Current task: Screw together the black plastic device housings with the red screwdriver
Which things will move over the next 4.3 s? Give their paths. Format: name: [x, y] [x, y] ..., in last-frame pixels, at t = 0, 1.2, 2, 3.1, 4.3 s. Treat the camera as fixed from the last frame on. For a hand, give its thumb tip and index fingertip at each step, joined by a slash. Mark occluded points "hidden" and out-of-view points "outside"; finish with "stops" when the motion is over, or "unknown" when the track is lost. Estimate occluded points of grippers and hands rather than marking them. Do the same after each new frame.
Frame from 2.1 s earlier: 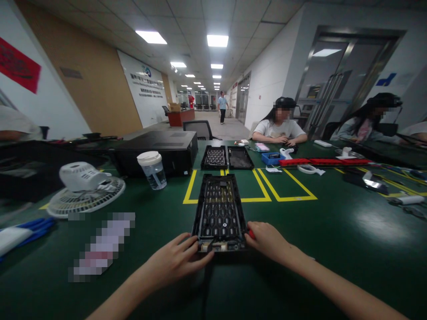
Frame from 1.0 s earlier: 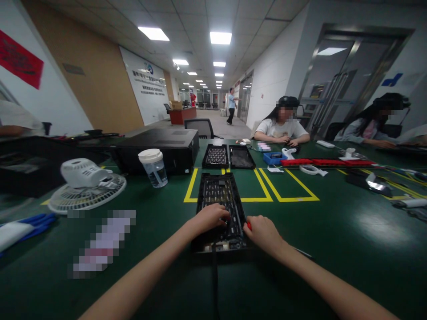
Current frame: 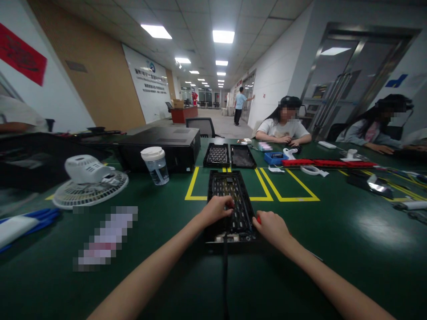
red and black screwdriver: [260, 221] [278, 195] [272, 200] [272, 207] [254, 202]
left hand: [232, 211]/[234, 208] [227, 229]/[228, 224] [229, 232]/[231, 229] [222, 228]/[227, 218] [208, 219]/[209, 208]
right hand: [254, 217]/[259, 222] [300, 166]/[299, 178] [295, 170]/[294, 184] [299, 182]/[296, 196] [258, 180]/[259, 191]

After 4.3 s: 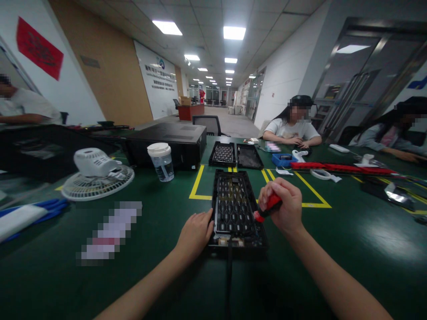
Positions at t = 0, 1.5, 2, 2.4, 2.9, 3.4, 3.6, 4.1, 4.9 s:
red and black screwdriver: [267, 209] [248, 208] [248, 205] [248, 202] [245, 203] [249, 202] [251, 201] [253, 200] [249, 204]
right hand: [272, 185]/[273, 197] [241, 188]/[243, 200] [252, 188]/[242, 196] [253, 183]/[247, 187] [246, 183]/[244, 186] [245, 183]/[249, 189] [245, 184]/[252, 191] [246, 185]/[257, 195] [251, 189]/[241, 197]

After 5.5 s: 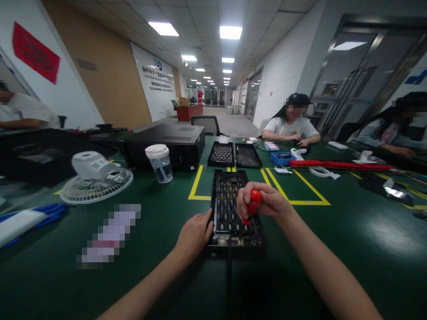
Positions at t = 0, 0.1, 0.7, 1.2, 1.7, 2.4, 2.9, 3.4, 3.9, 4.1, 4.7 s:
red and black screwdriver: [252, 204] [252, 205] [246, 204] [248, 201] [247, 201] [246, 199] [249, 198] stops
right hand: [262, 195]/[249, 201] [261, 195]/[248, 200] [255, 199]/[243, 195] [247, 200]/[251, 188] [238, 204]/[250, 194] [235, 197]/[250, 194] [240, 188]/[253, 193] [243, 188]/[256, 194] [237, 192]/[239, 186] [238, 197]/[236, 194] [250, 183]/[251, 200]

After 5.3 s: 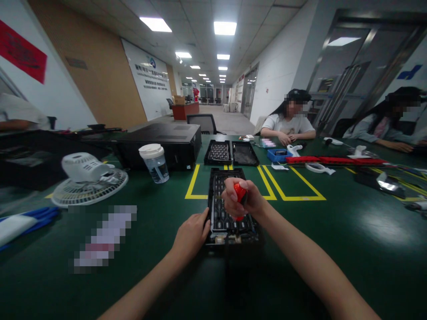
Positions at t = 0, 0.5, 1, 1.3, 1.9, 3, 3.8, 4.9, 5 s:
right hand: [241, 183]/[237, 198] [246, 181]/[239, 193] [246, 177]/[239, 188] [244, 177]/[238, 187] [240, 180]/[236, 187] [242, 179]/[239, 186] [237, 178]/[239, 185] [250, 194]/[244, 189] [252, 193]/[243, 191]

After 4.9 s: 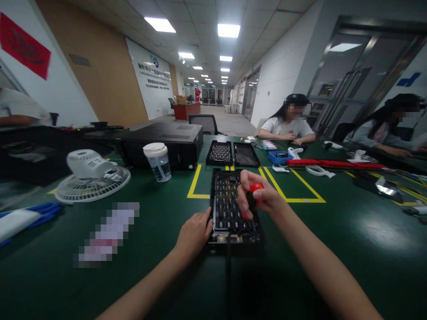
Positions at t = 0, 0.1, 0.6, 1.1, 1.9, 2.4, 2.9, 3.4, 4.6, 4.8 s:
right hand: [256, 194]/[249, 189] [257, 192]/[248, 191] [256, 183]/[258, 200] [256, 194]/[252, 213] [252, 189]/[245, 205] [246, 186]/[239, 202] [246, 186]/[238, 198] [247, 183]/[239, 194] [251, 178]/[243, 186] [253, 178]/[244, 186]

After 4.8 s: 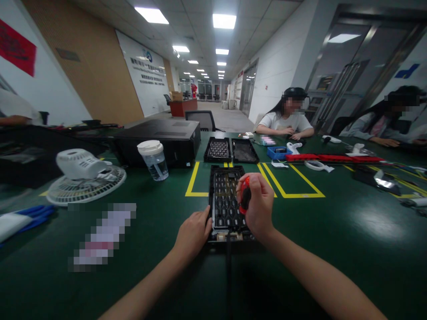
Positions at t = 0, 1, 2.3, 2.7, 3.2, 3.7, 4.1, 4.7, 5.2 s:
red and black screwdriver: [245, 196] [247, 199] [242, 197] [237, 201] [234, 207] [241, 204] [250, 201] [252, 202] [247, 201]
right hand: [252, 175]/[243, 183] [254, 180]/[247, 186] [248, 196]/[247, 212] [239, 201]/[239, 216] [230, 212]/[232, 223] [234, 204]/[234, 215] [244, 194]/[243, 206] [247, 188]/[246, 199] [240, 184]/[240, 196]

